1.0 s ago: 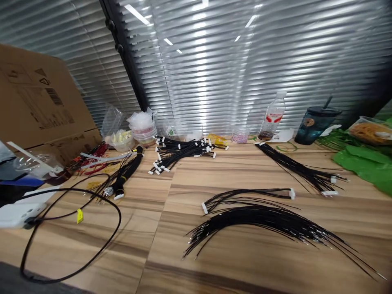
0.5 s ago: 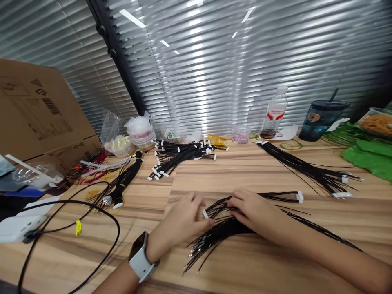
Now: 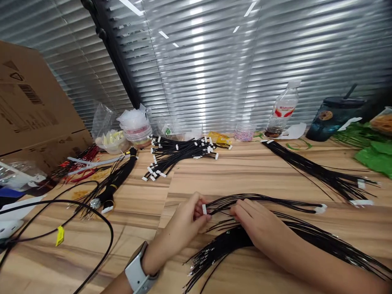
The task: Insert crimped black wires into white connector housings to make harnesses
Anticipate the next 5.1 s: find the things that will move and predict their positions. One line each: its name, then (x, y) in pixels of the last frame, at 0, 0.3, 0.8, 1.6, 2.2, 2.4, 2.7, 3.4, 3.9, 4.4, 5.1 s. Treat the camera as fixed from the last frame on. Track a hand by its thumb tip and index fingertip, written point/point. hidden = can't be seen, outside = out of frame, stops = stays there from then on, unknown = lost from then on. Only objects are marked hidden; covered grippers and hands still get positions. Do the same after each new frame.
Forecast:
black wire harness with white connectors: (260, 198) (267, 198) (280, 204) (281, 207) (286, 209) (285, 204) (257, 192) (271, 201) (273, 203) (278, 206) (279, 208)
single crimped black wire: hidden (285, 217) (291, 218) (297, 218) (299, 219) (299, 216) hidden hidden hidden hidden hidden
left hand: (209, 215)/(209, 208) (214, 214)/(209, 200) (223, 224)/(223, 211) (222, 224)/(227, 213) (223, 228)/(235, 219) (224, 222)/(231, 208) (212, 201)/(211, 189) (212, 210)/(213, 200) (217, 217)/(216, 205) (216, 218)/(218, 206) (216, 219)/(221, 207)
right hand: (244, 218)/(234, 222) (243, 209)/(235, 212) (236, 224)/(229, 224) (237, 227)/(231, 223) (238, 225)/(231, 226) (239, 218)/(233, 220) (231, 233)/(219, 220) (235, 219)/(235, 227) (237, 221)/(238, 227) (240, 218)/(239, 225) (238, 219)/(236, 227)

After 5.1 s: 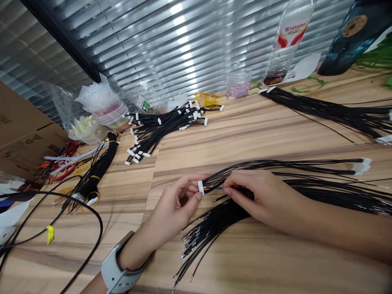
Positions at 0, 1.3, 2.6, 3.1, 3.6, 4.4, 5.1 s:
black wire harness with white connectors: (279, 165) (286, 165) (287, 169) (288, 169) (296, 170) (292, 170) (293, 173)
single crimped black wire: (291, 174) (299, 174) (298, 178) (300, 179) (305, 178) (300, 178) (303, 181)
left hand: (204, 193)/(208, 179) (215, 195)/(217, 178) (212, 197)/(215, 181) (213, 199)/(216, 182) (214, 199)/(219, 182) (215, 201)/(212, 175) (214, 202)/(213, 176)
right hand: (229, 188)/(228, 197) (230, 185)/(227, 192) (231, 195)/(227, 200) (232, 195)/(227, 202) (231, 195)/(224, 198) (229, 195)/(224, 199) (235, 200)/(217, 191)

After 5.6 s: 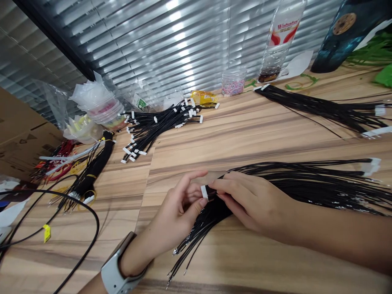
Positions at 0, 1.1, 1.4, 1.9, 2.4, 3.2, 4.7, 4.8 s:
black wire harness with white connectors: (285, 167) (268, 165) (272, 166) (269, 166) (270, 166) (277, 168) stops
left hand: (208, 198)/(209, 173) (198, 189)/(199, 179) (204, 192)/(202, 179) (201, 189)/(201, 177) (203, 193)/(203, 178) (204, 194)/(206, 180) (205, 189)/(203, 175) (206, 191)/(204, 175)
right hand: (225, 196)/(207, 188) (220, 201)/(216, 202) (219, 193)/(220, 199) (222, 192)/(220, 200) (222, 194)/(223, 201) (221, 194)/(222, 202) (222, 193)/(218, 197) (221, 196)/(217, 199)

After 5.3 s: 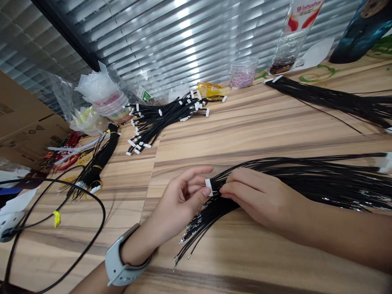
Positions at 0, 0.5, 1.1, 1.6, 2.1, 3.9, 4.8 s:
black wire harness with white connectors: (293, 162) (293, 162) (296, 163) (288, 168) (290, 168) (381, 153) (340, 159)
left hand: (215, 187)/(214, 170) (215, 187)/(213, 169) (219, 193)/(217, 172) (200, 171)/(205, 163) (232, 213)/(229, 177) (226, 212)/(228, 179) (223, 203)/(229, 185)
right hand: (229, 194)/(224, 198) (232, 195)/(226, 201) (232, 196)/(224, 203) (228, 173)/(224, 178) (224, 166)/(219, 175) unknown

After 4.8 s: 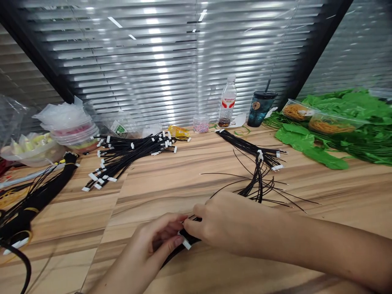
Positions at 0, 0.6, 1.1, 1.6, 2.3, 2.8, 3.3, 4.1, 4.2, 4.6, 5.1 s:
black wire harness with white connectors: (246, 191) (191, 180) (178, 171) (171, 171) (183, 187) (209, 201) (206, 198) (211, 192) stops
left hand: (183, 234)/(189, 216) (157, 182)/(156, 177) (147, 180)/(144, 177) (139, 181)/(135, 176) (158, 199)/(160, 201) (171, 215)/(177, 209) (171, 217)/(170, 212) (176, 219)/(174, 213) stops
right hand: (203, 227)/(197, 230) (217, 160)/(214, 142) unknown

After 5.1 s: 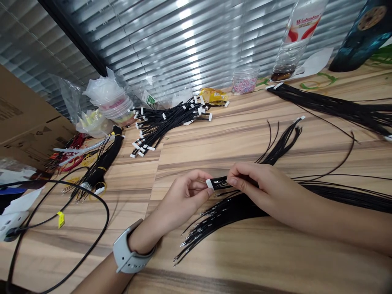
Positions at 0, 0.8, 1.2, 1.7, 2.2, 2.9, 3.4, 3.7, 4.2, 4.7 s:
black wire harness with white connectors: (266, 162) (265, 162) (269, 164) (271, 165) (271, 166) (271, 167) (273, 167) (273, 165) (267, 168) (262, 168)
single crimped black wire: hidden hidden hidden hidden hidden hidden hidden hidden (298, 193) (298, 185)
left hand: (217, 189)/(215, 183) (220, 191)/(215, 183) (221, 191)/(218, 184) (221, 191)/(218, 182) (222, 194)/(220, 184) (223, 193)/(222, 184) (224, 195)/(229, 184) (223, 191)/(227, 182) (218, 187)/(219, 179) (215, 189)/(215, 182)
right hand: (231, 177)/(232, 189) (233, 181)/(233, 188) (235, 183)/(236, 189) (234, 183)/(234, 188) (233, 183)/(234, 189) (232, 185)/(235, 190) (231, 185)/(235, 191) (233, 181)/(235, 189) (232, 208)/(227, 213) (234, 194)/(233, 202)

